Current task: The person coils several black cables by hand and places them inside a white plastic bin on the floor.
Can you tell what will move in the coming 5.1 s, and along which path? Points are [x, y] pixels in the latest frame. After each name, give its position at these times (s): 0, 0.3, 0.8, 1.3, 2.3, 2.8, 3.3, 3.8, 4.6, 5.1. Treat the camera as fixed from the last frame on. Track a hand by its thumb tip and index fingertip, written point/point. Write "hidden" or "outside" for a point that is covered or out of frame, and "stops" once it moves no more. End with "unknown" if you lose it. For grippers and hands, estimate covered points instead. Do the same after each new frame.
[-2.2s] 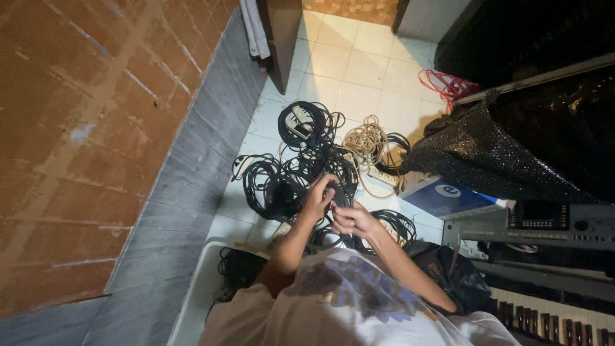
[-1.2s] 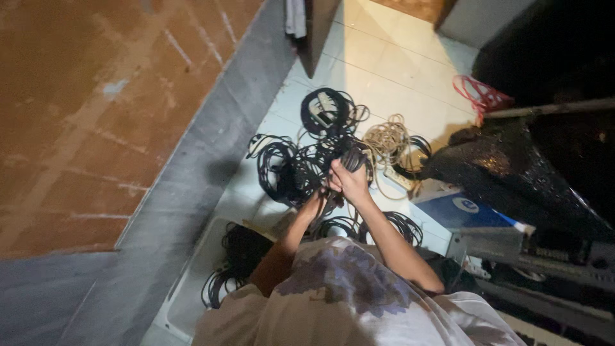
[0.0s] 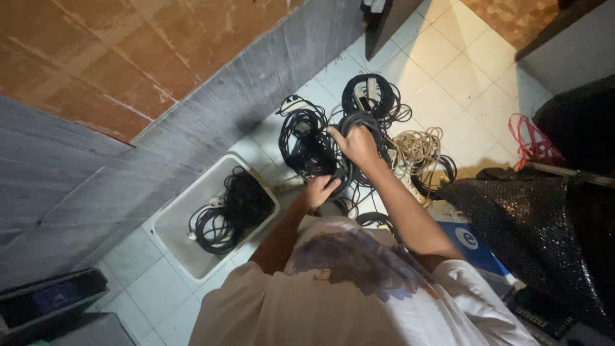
thick black coiled cable: [357, 135] [350, 175] [340, 191] [338, 196] [338, 198] [355, 190] [353, 200] [350, 215] [353, 203] [350, 199]
left hand: [338, 182]/[334, 186] [349, 180]/[342, 184] [360, 178]/[352, 164] [352, 178]/[356, 183] [343, 206]/[346, 203] [343, 204]/[342, 209] [348, 205]/[349, 197] [345, 194]/[343, 188] [356, 167]/[359, 159] [342, 161]/[340, 169]
right hand: [330, 132]/[350, 143] [338, 165]/[350, 180] [344, 182]/[342, 197] [341, 204]/[336, 201] [329, 206]/[329, 200] [349, 187]/[351, 199] [354, 205]/[355, 208] [344, 221]/[345, 218] [356, 215]/[359, 203] [352, 217]/[350, 211]

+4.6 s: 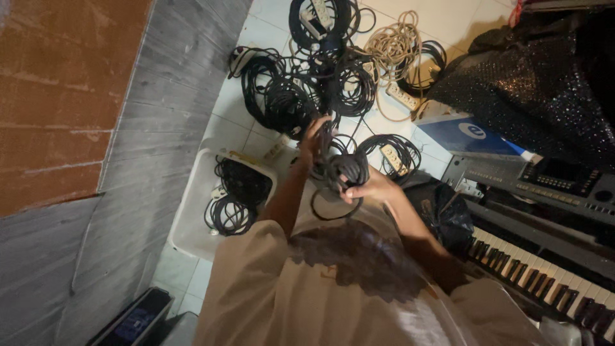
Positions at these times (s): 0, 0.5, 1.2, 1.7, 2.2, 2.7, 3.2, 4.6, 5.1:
thick black coiled cable: [343, 173] [338, 172] [322, 159] [311, 156] [319, 158] [314, 165] [334, 113] [350, 118] [334, 135]
left hand: [333, 127]/[332, 116] [315, 130]/[316, 138] [315, 133]/[315, 137] [316, 131]/[315, 129] [323, 145]/[323, 135] [335, 146]/[335, 129] [332, 138]/[332, 115] [299, 95]/[315, 95] [298, 111]/[310, 99]
right hand: [349, 196]/[348, 178] [346, 200]/[342, 190] [326, 190]/[322, 178] [323, 194]/[313, 181] [327, 187]/[323, 181] [322, 215]/[313, 204] [321, 161]/[320, 147] [367, 145]/[358, 134] [347, 159]/[339, 151]

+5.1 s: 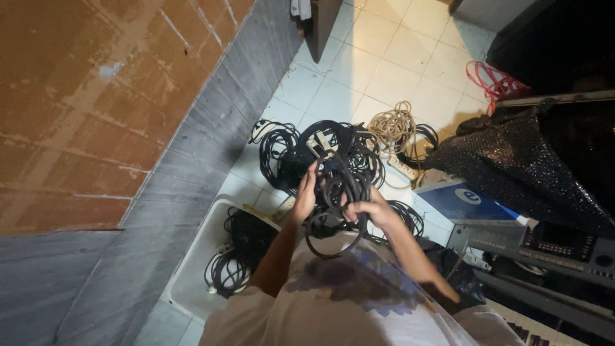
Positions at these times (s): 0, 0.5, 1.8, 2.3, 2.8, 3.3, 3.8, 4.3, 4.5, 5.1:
thick black coiled cable: [341, 190] [342, 192] [367, 168] [346, 195] [340, 213] [337, 210] [341, 208] [364, 157] [364, 164] [346, 207]
left hand: [310, 170]/[321, 161] [325, 159]/[325, 154] [357, 202]/[351, 197] [361, 191]/[350, 174] [348, 167]/[334, 148] [326, 182]/[333, 182] [341, 182]/[348, 180] [337, 185]/[339, 183] [345, 197]/[342, 200] [355, 188]/[343, 178]
right hand: [352, 208]/[345, 203] [354, 204]/[351, 196] [345, 173]/[365, 181] [347, 183]/[348, 186] [343, 201]/[341, 219] [358, 201]/[346, 202] [364, 209]/[348, 210] [350, 162]/[352, 153] [338, 170]/[353, 174] [354, 179]/[345, 204]

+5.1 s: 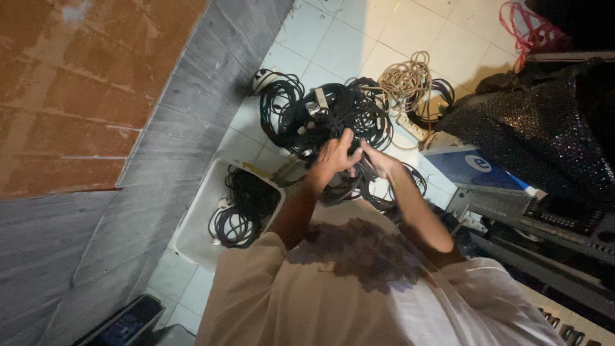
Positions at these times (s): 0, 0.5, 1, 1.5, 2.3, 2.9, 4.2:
thick black coiled cable: [351, 168] [341, 179] [359, 187] [385, 182] [378, 174] [367, 153] [372, 179]
left hand: [362, 149]/[350, 137] [322, 129]/[319, 121] [334, 160]/[329, 138] [331, 148]/[326, 139] [346, 130]/[334, 119] [336, 99]/[340, 88] [330, 171]/[340, 157]
right hand: [362, 138]/[350, 163] [360, 162]/[353, 172] [378, 197]/[362, 195] [408, 192]/[388, 186] [405, 187]/[387, 163] [380, 175]/[369, 166] [404, 200]/[378, 194]

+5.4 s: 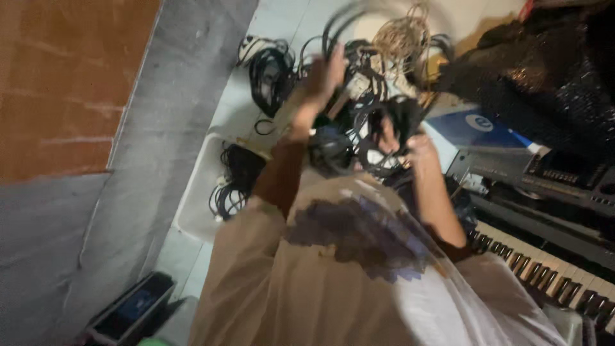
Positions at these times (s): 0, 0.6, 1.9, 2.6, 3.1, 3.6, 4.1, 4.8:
thick black coiled cable: [386, 125] [361, 132] [354, 67] [364, 90] [338, 120] [336, 99] [365, 59] [389, 26]
left hand: [344, 55]/[344, 60] [316, 58]/[315, 66] [345, 138]/[339, 136] [365, 120]/[352, 119] [363, 70]/[354, 67] [342, 102]/[348, 81] [342, 107]/[337, 98] [338, 116]/[335, 114]
right hand: [412, 143]/[385, 126] [383, 149]/[362, 138] [330, 110]/[336, 91] [360, 106]/[368, 98] [349, 141]/[337, 121] [351, 133]/[334, 115] [367, 95]/[360, 66] [364, 62]/[375, 49]

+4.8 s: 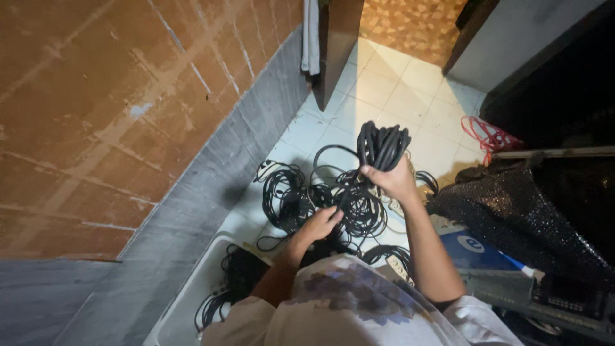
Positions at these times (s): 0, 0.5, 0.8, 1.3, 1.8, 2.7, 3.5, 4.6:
thick black coiled cable: [381, 149] [379, 158] [364, 190] [352, 205] [354, 203] [389, 160] [362, 207] [341, 225]
left hand: [343, 213]/[340, 212] [357, 212]/[349, 211] [368, 193]/[352, 187] [360, 186]/[355, 168] [346, 210]/[347, 203] [354, 222]/[349, 228] [374, 191]/[366, 180] [353, 190]/[360, 196]
right hand: [364, 169]/[373, 161] [357, 180]/[371, 175] [364, 193]/[361, 186] [368, 219]/[353, 216] [381, 217]/[355, 210] [367, 179]/[373, 178] [364, 194]/[358, 199] [359, 223]/[340, 221]

